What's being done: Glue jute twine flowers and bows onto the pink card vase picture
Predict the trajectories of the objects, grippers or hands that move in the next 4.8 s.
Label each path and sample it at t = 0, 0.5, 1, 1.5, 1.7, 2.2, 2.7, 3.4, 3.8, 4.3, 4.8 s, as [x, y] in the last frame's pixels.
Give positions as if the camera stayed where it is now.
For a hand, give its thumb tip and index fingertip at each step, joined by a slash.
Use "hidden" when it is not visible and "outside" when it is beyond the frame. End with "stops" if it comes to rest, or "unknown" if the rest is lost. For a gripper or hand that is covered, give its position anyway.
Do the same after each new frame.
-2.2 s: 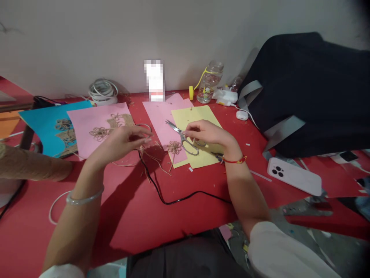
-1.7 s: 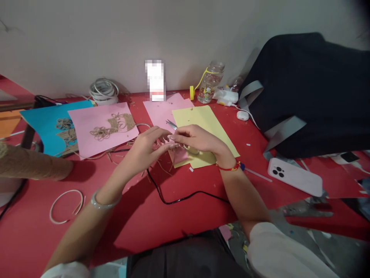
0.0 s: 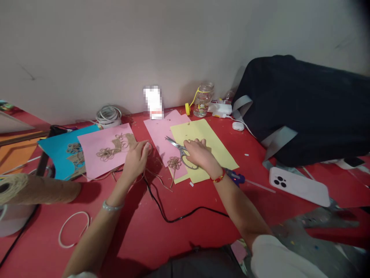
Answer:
jute twine flower with stem: [175, 163] [175, 165] [166, 151] [166, 152] [168, 151] [169, 150] [180, 145] [178, 145] [186, 141] [197, 137] [226, 130]
pink card with twine vase picture: [108, 150] [108, 150] [108, 150] [108, 150] [108, 150] [108, 150] [108, 150] [108, 150] [109, 149] [110, 148] [138, 159]
metal scissors: [180, 148] [183, 147] [193, 144] stops
left hand: [148, 144]/[151, 146] [174, 155]/[171, 159] [163, 143]/[160, 147] [159, 141]/[161, 137] [164, 149]/[161, 136] [165, 149]/[162, 134] [155, 126]/[158, 121] [161, 107]/[160, 104] unknown
right hand: [192, 153]/[187, 150] [188, 151]/[186, 143] [179, 136]/[179, 142] [168, 145]/[173, 149] [170, 144]/[175, 147] [171, 143]/[176, 147] [181, 139]/[185, 143] [180, 141]/[184, 146] [186, 136]/[190, 141] [197, 131]/[199, 136] [227, 123]/[226, 130]

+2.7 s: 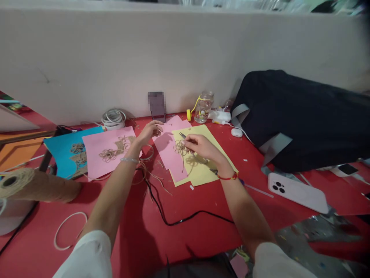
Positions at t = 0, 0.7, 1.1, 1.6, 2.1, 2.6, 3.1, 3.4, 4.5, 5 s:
jute twine flower with stem: [182, 148] [180, 147] [188, 143] [198, 140] [224, 133] [188, 142] [179, 163] [177, 162] [178, 158] [178, 158]
pink card with twine vase picture: [110, 151] [110, 151] [112, 150] [113, 149] [140, 161] [173, 175] [172, 172] stops
blue hot glue gun: [238, 181] [238, 181] [238, 181] [238, 181] [238, 181] [238, 181] [238, 181] [238, 181] [238, 181] [228, 182]
left hand: [158, 130]/[161, 126] [164, 112]/[163, 110] unknown
right hand: [182, 142]/[187, 146] [181, 143]/[185, 148] [188, 139]/[191, 144] [198, 134]/[200, 140] [226, 127]/[225, 134] [191, 136]/[194, 141] [177, 157]/[180, 161] [176, 158]/[180, 162] [180, 154]/[181, 158] [223, 173]/[234, 181]

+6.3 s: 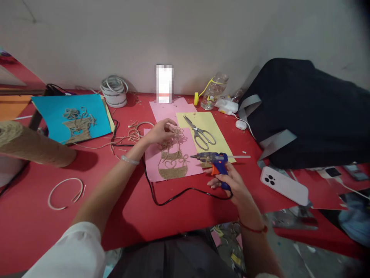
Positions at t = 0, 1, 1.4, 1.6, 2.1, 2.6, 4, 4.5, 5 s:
jute twine flower with stem: [179, 135] [179, 132] [175, 136] [178, 138] [179, 138] [177, 133] [163, 123] stops
blue hot glue gun: [216, 159] [216, 148] [214, 148] [215, 148] [215, 149] [208, 153] [193, 153] [192, 150] [194, 148]
left hand: [176, 136]/[175, 128] [180, 133]/[176, 129] [173, 138]/[175, 135] [173, 139]/[178, 137] [179, 138]/[177, 137] [178, 132]/[175, 131] [166, 121]/[164, 122] stops
right hand: [216, 174]/[218, 165] [205, 158]/[209, 156] [204, 158]/[208, 155] [204, 159]/[208, 156] [205, 159]/[208, 158] [200, 160]/[202, 162] [189, 161]/[185, 153] [187, 158]/[186, 155] [187, 156]/[186, 151]

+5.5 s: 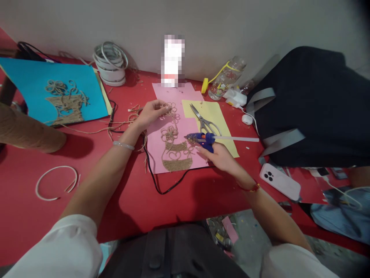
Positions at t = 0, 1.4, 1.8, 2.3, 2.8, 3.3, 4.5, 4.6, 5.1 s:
jute twine flower with stem: [169, 110] [171, 114] [170, 112] [191, 114] [186, 120] [181, 120] [181, 122] [181, 123] [181, 126]
blue hot glue gun: [205, 139] [211, 122] [248, 151] [242, 153] stops
left hand: [172, 107]/[169, 109] [174, 108]/[167, 109] [173, 108]/[168, 108] [194, 114]/[190, 114] [188, 122]/[182, 120] [184, 121]/[178, 120] [182, 124]/[177, 122] [182, 124]/[177, 123] [182, 127]/[180, 125]
right hand: [197, 147]/[193, 139] [200, 129]/[209, 139] [243, 149]/[242, 159] [252, 148]/[249, 160] [191, 139]/[191, 139] [186, 143]/[189, 142] [185, 144]/[186, 145] stops

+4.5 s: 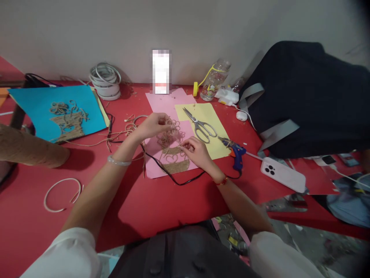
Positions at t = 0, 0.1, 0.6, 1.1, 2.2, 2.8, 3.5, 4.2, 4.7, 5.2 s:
jute twine flower with stem: [174, 127] [174, 127] [175, 130] [179, 130] [180, 130] [181, 131] [182, 133] stops
left hand: [175, 128]/[171, 127] [175, 128]/[170, 127] [176, 131]/[175, 129] [178, 131]/[178, 129] [180, 132]/[179, 130] [179, 132]/[180, 130] [182, 134]/[183, 129] [176, 131]/[178, 127] unknown
right hand: [181, 147]/[182, 148] [182, 146]/[183, 147] [180, 147]/[181, 148] [180, 145]/[184, 146] [183, 148]/[179, 148] [181, 144]/[186, 144] [186, 133]/[189, 131] [183, 131]/[185, 133] stops

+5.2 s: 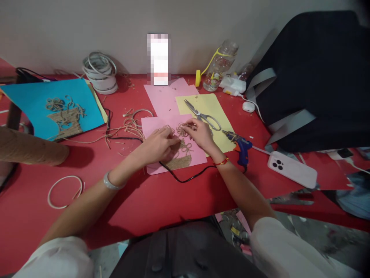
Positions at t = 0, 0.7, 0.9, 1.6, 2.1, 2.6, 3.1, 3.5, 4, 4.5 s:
jute twine flower with stem: [183, 130] [181, 129] [182, 129] [182, 129] [182, 129] [181, 129] [181, 129] [181, 129] [179, 121] [180, 125]
pink card with twine vase picture: [173, 144] [173, 144] [173, 144] [173, 144] [173, 144] [173, 144] [173, 144] [172, 143] [168, 134] [172, 140]
blue hot glue gun: [242, 143] [242, 143] [242, 143] [242, 143] [242, 143] [242, 143] [242, 143] [242, 143] [240, 140] [253, 133]
left hand: [170, 145]/[181, 141] [170, 145]/[179, 142] [171, 145]/[179, 142] [165, 141]/[172, 144] [164, 141]/[169, 145] [163, 139]/[169, 144] [152, 121]/[156, 117] [151, 125]/[149, 116] [143, 119]/[140, 118] [149, 118]/[143, 110]
right hand: [182, 126]/[185, 127] [180, 126]/[183, 123] [183, 126]/[189, 122] [179, 136]/[190, 132] [182, 138]/[191, 133] [184, 141]/[195, 134] [238, 130]/[251, 138] [238, 153]/[253, 168] [230, 145]/[238, 151] [245, 141]/[244, 146]

